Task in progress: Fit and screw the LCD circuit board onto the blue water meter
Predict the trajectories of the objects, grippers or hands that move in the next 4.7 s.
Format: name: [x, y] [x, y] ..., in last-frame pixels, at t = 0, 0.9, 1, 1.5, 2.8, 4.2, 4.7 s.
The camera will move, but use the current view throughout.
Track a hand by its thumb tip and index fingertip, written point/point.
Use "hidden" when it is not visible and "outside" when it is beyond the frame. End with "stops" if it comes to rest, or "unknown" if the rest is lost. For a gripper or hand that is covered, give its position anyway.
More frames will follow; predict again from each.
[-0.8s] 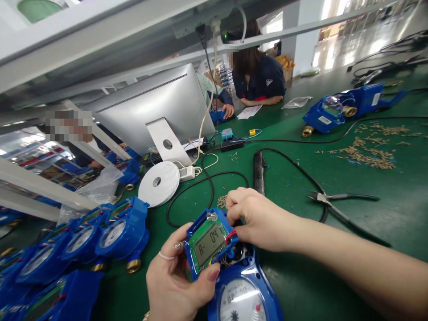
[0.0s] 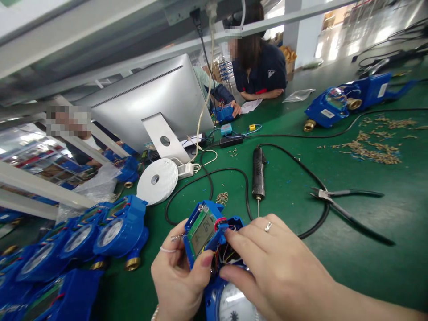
LCD circuit board in blue tray: [203, 233] [208, 231] [207, 230] [224, 255] [225, 246] [219, 245] [216, 242]
blue water meter: [233, 284] [233, 284] [233, 284] [239, 293] [236, 282] [234, 295] [232, 296]
left hand: [213, 247]/[195, 221] [215, 248]/[199, 221] [215, 246]/[198, 219] [228, 278]/[208, 228] [226, 265]/[212, 229] [219, 274]/[212, 228] [214, 278]/[203, 222]
right hand: [222, 264]/[226, 244] [216, 254]/[229, 264] [216, 256]/[230, 264] [242, 259]/[244, 266] [261, 245]/[257, 247] [218, 297]/[199, 225] [212, 259]/[199, 226]

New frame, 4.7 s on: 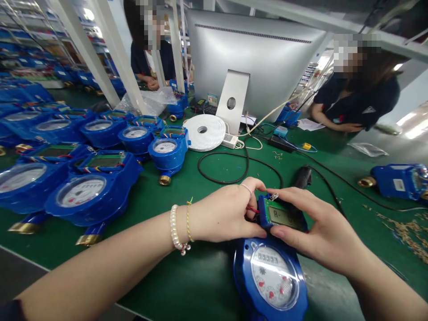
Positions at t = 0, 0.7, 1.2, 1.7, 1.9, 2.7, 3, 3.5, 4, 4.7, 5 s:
LCD circuit board in blue tray: [284, 216] [282, 213] [279, 213] [277, 217] [276, 217] [279, 221] [278, 219] [276, 223] [273, 223] [281, 226] [282, 228]
blue water meter: [272, 259] [269, 257] [267, 259] [263, 259] [264, 260] [260, 244] [259, 241] [259, 240] [257, 239] [270, 250] [271, 255]
left hand: [270, 238]/[269, 194] [271, 225]/[275, 191] [275, 227]/[273, 189] [265, 222]/[270, 186] [263, 227]/[272, 182] [254, 213]/[268, 201] [248, 215]/[252, 216] [247, 212]/[246, 213] [246, 216]/[248, 215] [266, 237]/[274, 207] [264, 233]/[272, 209]
right hand: [271, 225]/[269, 195] [274, 223]/[274, 196] [272, 220]/[276, 193] [263, 229]/[266, 196] [263, 227]/[264, 196] [269, 230]/[272, 199] [266, 228]/[269, 198] [269, 230]/[267, 197] [266, 235]/[259, 201] [303, 233]/[275, 194] [311, 220]/[287, 200]

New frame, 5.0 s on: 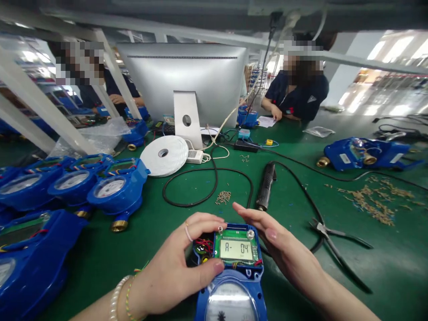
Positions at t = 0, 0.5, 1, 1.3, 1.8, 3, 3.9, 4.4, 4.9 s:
blue water meter: [231, 285] [233, 278] [236, 279] [240, 276] [234, 277] [242, 277] [244, 274] [245, 277] [245, 279]
left hand: [220, 261]/[225, 229] [232, 264]/[234, 224] [230, 268]/[232, 224] [231, 266]/[234, 224] [228, 272]/[235, 223] [238, 266]/[231, 220] [225, 255]/[255, 257] [224, 258]/[258, 268] [221, 252]/[257, 264]
right hand: [262, 229]/[241, 211] [262, 245]/[243, 219] [272, 251]/[265, 247] [268, 259]/[261, 248] [268, 271]/[245, 262] [263, 256]/[265, 258] [262, 256]/[264, 258] [262, 258]/[264, 259] [265, 261]/[260, 251]

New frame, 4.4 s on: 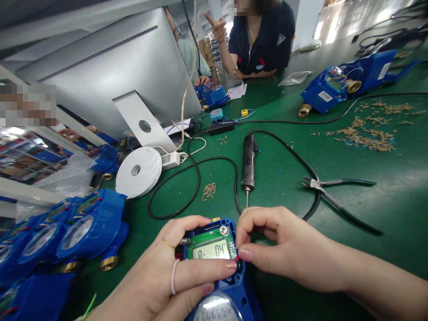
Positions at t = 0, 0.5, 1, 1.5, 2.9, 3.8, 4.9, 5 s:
blue water meter: [218, 288] [217, 291] [219, 289] [220, 292] [222, 293] [215, 292] [199, 269] [197, 271]
left hand: [198, 269]/[233, 270] [192, 264]/[230, 266] [196, 271]/[231, 267] [196, 268]/[228, 259] [194, 269]/[231, 261] [197, 279]/[191, 216] [180, 309]/[176, 249] [177, 306]/[171, 256]
right hand: [236, 255]/[241, 254] [236, 261]/[235, 247] [241, 261]/[239, 262] [240, 255]/[240, 259] [233, 254]/[245, 243] [222, 254]/[212, 220] [206, 271]/[199, 226] [207, 271]/[197, 226]

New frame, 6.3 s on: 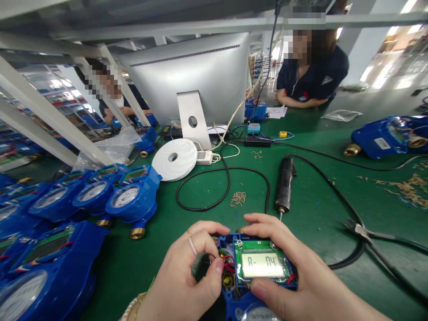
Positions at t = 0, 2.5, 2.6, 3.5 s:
blue water meter: [257, 297] hidden hidden [258, 273]
black electric screwdriver: [284, 184] hidden hidden [339, 143]

